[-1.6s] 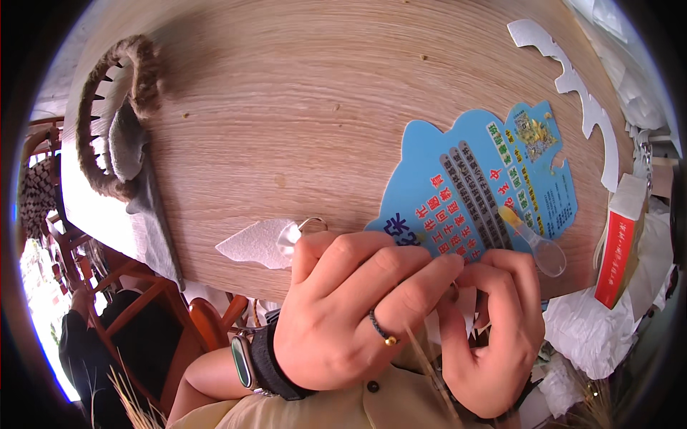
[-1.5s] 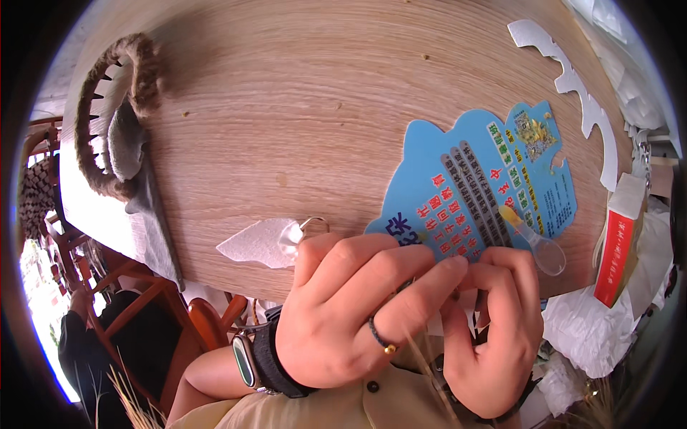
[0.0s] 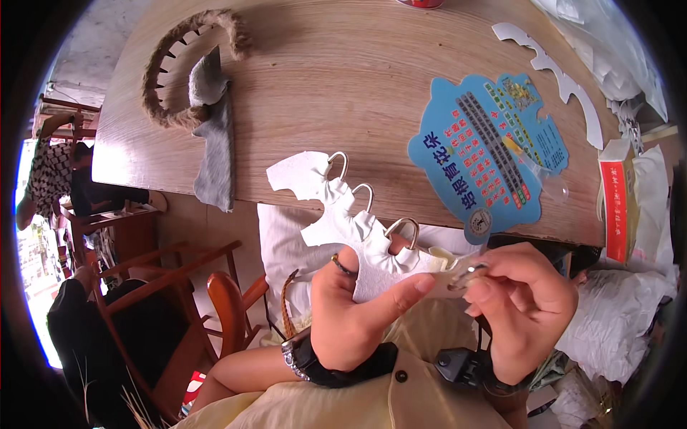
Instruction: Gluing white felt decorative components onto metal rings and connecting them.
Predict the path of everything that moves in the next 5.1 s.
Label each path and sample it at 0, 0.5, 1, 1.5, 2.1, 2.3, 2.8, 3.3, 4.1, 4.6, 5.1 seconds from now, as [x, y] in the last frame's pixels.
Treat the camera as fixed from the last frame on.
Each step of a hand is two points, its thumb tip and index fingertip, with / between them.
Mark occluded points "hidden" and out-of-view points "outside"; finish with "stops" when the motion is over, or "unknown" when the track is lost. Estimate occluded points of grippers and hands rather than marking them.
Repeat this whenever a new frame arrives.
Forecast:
white felt piece with metal rings: [352, 231] [352, 246] [338, 243] [336, 242] [337, 235] [332, 234] [331, 242] [335, 242] [336, 223] [331, 231] [331, 224]
left hand: [424, 282]/[399, 251] [431, 309]/[403, 265] [435, 307]/[391, 273] [440, 304]/[398, 267] [429, 305]/[398, 267] [429, 292]/[392, 258] [430, 298]/[407, 273] [415, 298]/[406, 286] [420, 289]/[401, 250] [419, 282]/[401, 254] [420, 277]/[400, 250]
right hand: [475, 287]/[490, 260] [462, 276]/[485, 263] [446, 291]/[482, 273] [465, 291]/[475, 245] [454, 275]/[467, 239] [472, 278]/[512, 207] [448, 276]/[461, 259] [447, 283]/[457, 267] [439, 288]/[452, 282] [426, 289]/[448, 264] [438, 271]/[451, 256]

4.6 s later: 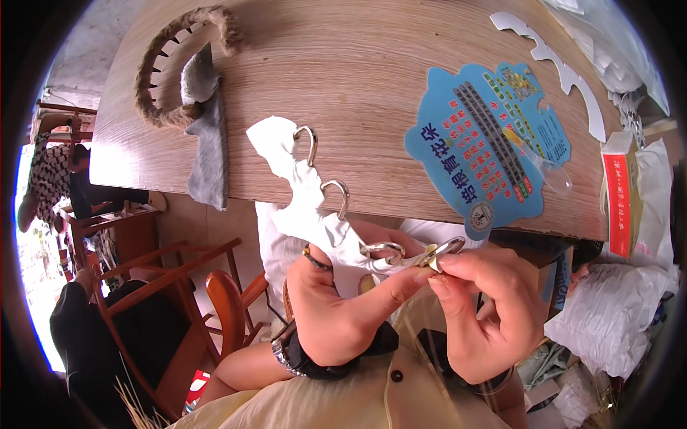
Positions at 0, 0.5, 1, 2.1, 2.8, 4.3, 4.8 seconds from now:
white felt piece with metal rings: [324, 227] [325, 220] [340, 212] [341, 219] [336, 208] [382, 168] [379, 180]
left hand: [417, 280]/[398, 250] [418, 274]/[397, 246] [426, 281]/[395, 237] [437, 303]/[398, 258] [425, 286]/[386, 239] [480, 205]/[455, 168] [390, 263]/[390, 232]
right hand: [425, 286]/[447, 260] [437, 267]/[450, 252] [429, 284]/[447, 271] [431, 301]/[452, 291] [430, 297]/[450, 280] [499, 185]/[503, 181] [468, 184]/[477, 178]

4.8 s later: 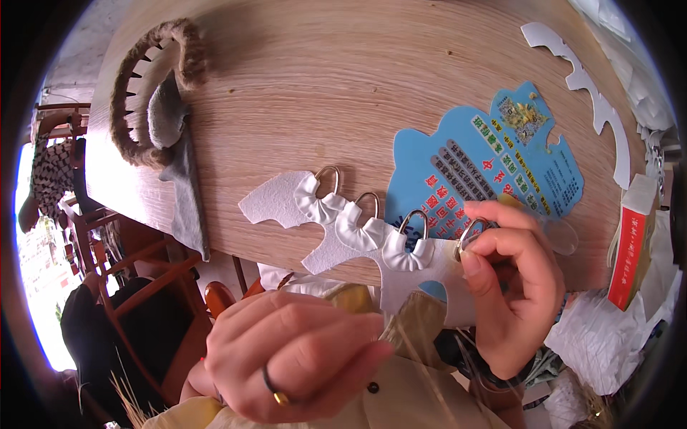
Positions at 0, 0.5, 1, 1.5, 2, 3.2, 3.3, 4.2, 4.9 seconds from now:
white felt piece with metal rings: [367, 238] [353, 228] [352, 234] [352, 240] [348, 247] [346, 232] [341, 239] [358, 247] [363, 236]
left hand: [367, 335]/[368, 316] [421, 286]/[455, 280] [425, 278]/[456, 273] [418, 286]/[449, 276] [417, 292]/[442, 276] [358, 304]/[422, 264] [351, 308]/[402, 272] [400, 266]/[401, 247] [389, 280]/[407, 263]
right hand: [467, 252]/[478, 247] [471, 262]/[479, 256] [482, 264]/[488, 261] [474, 277]/[482, 270] [460, 290]/[463, 269] [470, 282]/[456, 255] [464, 290]/[451, 261] [464, 312]/[461, 288] [481, 297]/[488, 240]

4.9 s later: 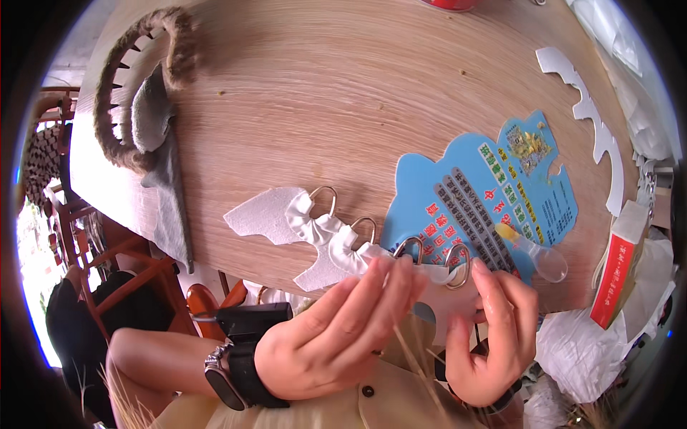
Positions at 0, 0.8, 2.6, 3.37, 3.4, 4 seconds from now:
white felt piece with metal rings: [349, 255] [350, 265] [259, 235] [463, 300] [463, 298] [460, 283]
left hand: [375, 299]/[394, 284] [403, 286]/[412, 283] [440, 333]/[456, 305] [429, 285]/[433, 280] [429, 283]/[432, 277] [433, 258]/[435, 252]
right hand: [467, 317]/[478, 265] [456, 313]/[483, 263] [460, 336]/[459, 350] [453, 311]/[477, 300] [453, 311]/[479, 297] [442, 294]/[474, 285]

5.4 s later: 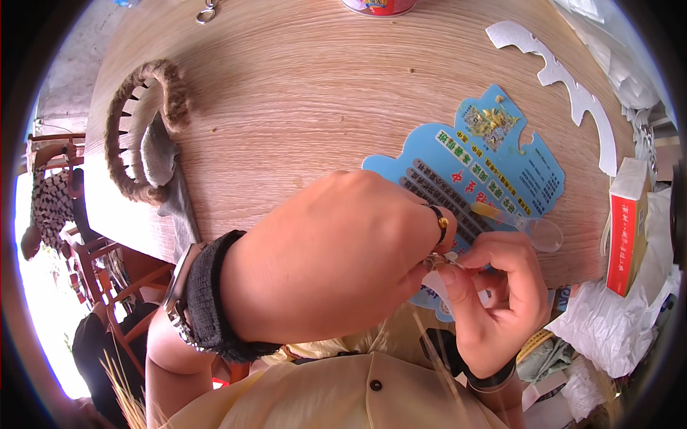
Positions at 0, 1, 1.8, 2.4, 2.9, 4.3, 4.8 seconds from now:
white felt piece with metal rings: [435, 279] [259, 260] [431, 281] [442, 275] [449, 278] [438, 277] [259, 236]
left hand: [397, 269]/[413, 246] [398, 266]/[439, 237] [405, 266]/[446, 251] [403, 278]/[427, 258] [413, 280]/[445, 259] [405, 261]/[418, 239] [406, 257]/[415, 235]
right hand: [444, 265]/[465, 257] [443, 262]/[464, 257] [443, 267]/[462, 268] [444, 273]/[456, 275] [434, 279]/[467, 281] [455, 255]/[477, 260] [464, 253]/[465, 247]

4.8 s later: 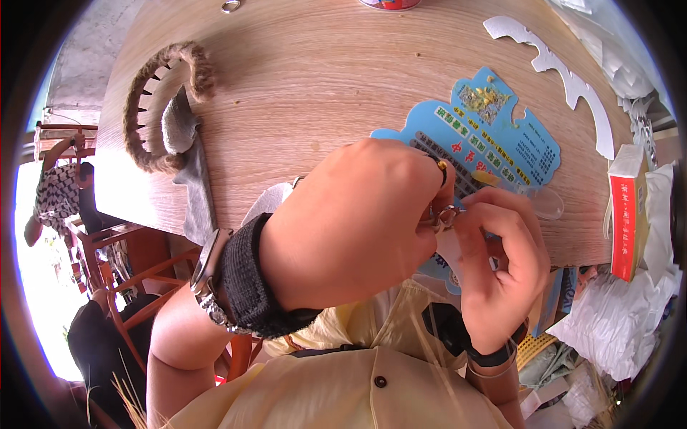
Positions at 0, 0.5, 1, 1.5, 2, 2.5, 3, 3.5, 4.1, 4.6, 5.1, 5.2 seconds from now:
white felt piece with metal rings: [273, 202] [271, 204] [271, 206] [272, 205] [279, 206] [280, 207] [301, 205] [317, 204] [312, 201] [326, 204] [340, 220] [339, 222]
left hand: [414, 226]/[422, 204] [417, 226]/[424, 202] [412, 224]/[420, 202] [409, 222]/[406, 221] [425, 220]/[423, 219] [425, 212]/[463, 174] [429, 216]/[452, 178] [427, 213]/[434, 185] [420, 221]/[439, 190] [433, 231]/[442, 194] [423, 240]/[444, 196] [419, 243]/[441, 200]
right hand: [470, 225]/[470, 215] [450, 220]/[470, 212] [457, 217]/[466, 211] [467, 229]/[476, 222] [460, 224]/[468, 220] [462, 206]/[466, 209] [465, 200]/[470, 208] [461, 194]/[469, 204] [463, 196]/[465, 204] [471, 205]/[473, 210] [458, 235]/[468, 224] [460, 237]/[470, 227]

